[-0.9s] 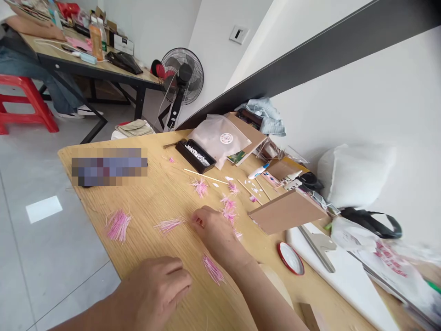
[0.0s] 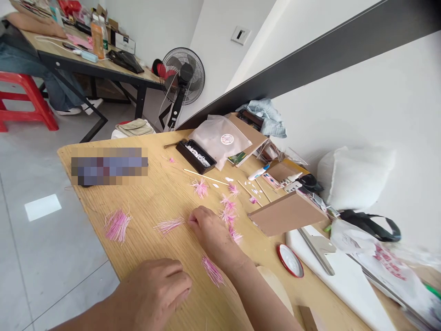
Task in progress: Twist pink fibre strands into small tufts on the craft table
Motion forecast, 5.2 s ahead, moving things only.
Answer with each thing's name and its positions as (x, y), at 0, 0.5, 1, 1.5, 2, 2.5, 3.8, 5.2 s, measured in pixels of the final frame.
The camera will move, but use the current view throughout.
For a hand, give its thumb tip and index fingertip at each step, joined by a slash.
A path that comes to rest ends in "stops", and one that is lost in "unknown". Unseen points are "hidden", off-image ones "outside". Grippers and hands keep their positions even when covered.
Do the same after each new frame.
left hand: (182, 277)/(178, 303) (185, 276)/(178, 304) (182, 281)/(180, 301) (184, 282)/(181, 302) (183, 280)/(177, 301) (185, 270)/(199, 266) (209, 319)/(212, 329) outside
right hand: (194, 221)/(190, 226) (209, 225)/(201, 230) (220, 241)/(213, 244) (212, 236)/(205, 240) (216, 240)/(208, 246) (227, 277)/(225, 292) outside outside

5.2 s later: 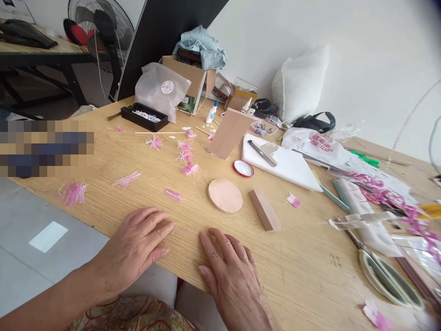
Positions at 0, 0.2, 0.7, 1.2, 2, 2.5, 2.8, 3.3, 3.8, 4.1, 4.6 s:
left hand: (163, 240)/(177, 227) (163, 241)/(177, 228) (156, 227)/(169, 215) (153, 218)/(162, 214) (148, 211)/(159, 215) (147, 208)/(160, 216) (147, 208)/(160, 216) (145, 203)/(156, 192) (157, 196)/(167, 182) (158, 196)/(170, 184) (154, 197)/(166, 185)
right hand: (205, 256)/(200, 237) (202, 258)/(196, 237) (211, 245)/(200, 241) (197, 229)/(194, 238) (187, 195)/(183, 202) (187, 194)/(183, 201) (187, 194)/(182, 201) (195, 195)/(190, 188) (186, 223)/(193, 203) (181, 223)/(189, 202) (187, 220)/(191, 201)

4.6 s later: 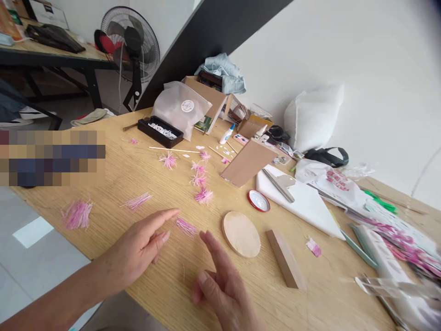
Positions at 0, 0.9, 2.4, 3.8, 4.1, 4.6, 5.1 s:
left hand: (169, 232)/(182, 216) (171, 275)/(148, 284) (172, 273)/(145, 281) (174, 273)/(148, 283) (173, 272)/(153, 283) (171, 272)/(150, 283) (171, 272)/(148, 285)
right hand: (203, 267)/(205, 235) (162, 191)/(155, 198) (164, 195)/(160, 202) (163, 192)/(162, 197) (169, 189)/(167, 195) (166, 195)/(162, 202) (164, 196)/(163, 204)

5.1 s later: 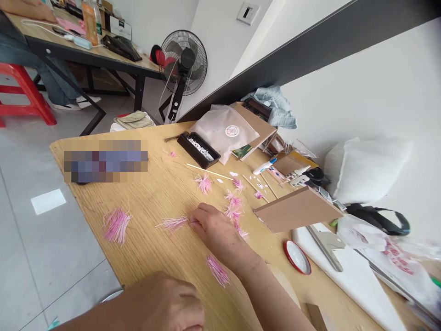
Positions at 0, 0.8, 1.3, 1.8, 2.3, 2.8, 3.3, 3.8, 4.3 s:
thin wisp of pink fibre strands: hidden (196, 230) (186, 233) (188, 237) (190, 231) (193, 233) (195, 232) (219, 255) outside
left hand: (203, 330)/outside (202, 330)/outside (201, 329)/outside (205, 329)/outside (207, 326)/outside outside (202, 330)/outside (195, 296)/(188, 319) outside/(242, 330)
right hand: (197, 221)/(195, 230) (205, 226)/(205, 236) (195, 222)/(194, 231) (191, 222)/(192, 236) (198, 227)/(198, 237) (198, 234)/(197, 237) (201, 230)/(199, 240) (237, 260)/(231, 272) outside

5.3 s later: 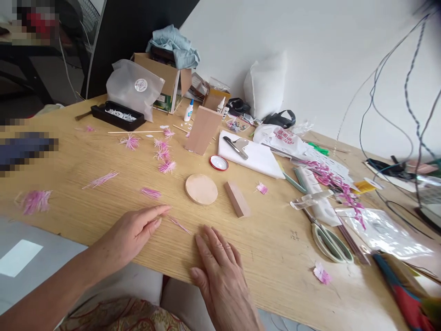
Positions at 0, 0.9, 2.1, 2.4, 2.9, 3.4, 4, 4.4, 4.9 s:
left hand: (160, 218)/(171, 210) (159, 220)/(173, 210) (165, 217)/(179, 205) (164, 218)/(179, 206) (161, 222)/(177, 209) (162, 220)/(167, 228) stops
right hand: (197, 263)/(195, 236) (191, 258)/(190, 234) (193, 255)/(192, 231) (190, 254)/(189, 230) (183, 259)/(184, 234) (202, 248)/(192, 240) (196, 247)/(186, 237) (195, 247)/(184, 234) (194, 246)/(182, 229)

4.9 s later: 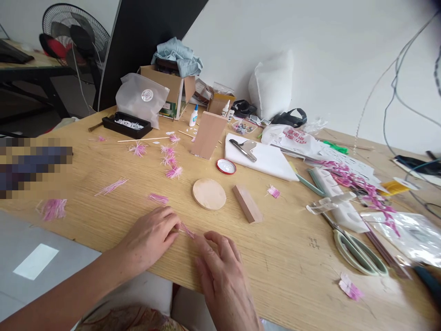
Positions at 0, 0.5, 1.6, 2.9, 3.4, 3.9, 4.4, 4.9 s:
thin wisp of pink fibre strands: (188, 231) (186, 230) (187, 230) (186, 229) (186, 229) (183, 227) (182, 228) (195, 225)
left hand: (172, 227)/(177, 235) (172, 228)/(179, 234) (172, 222)/(175, 232) (169, 224)/(180, 226) (164, 219)/(176, 221) (153, 219)/(167, 222) (150, 220)/(161, 223) (196, 223)/(204, 227)
right hand: (204, 254)/(190, 236) (193, 255)/(186, 237) (204, 257)/(196, 238) (199, 263)/(195, 241) (205, 261)/(199, 243) (193, 233)/(189, 239) (193, 229)/(189, 241) (192, 224)/(187, 233)

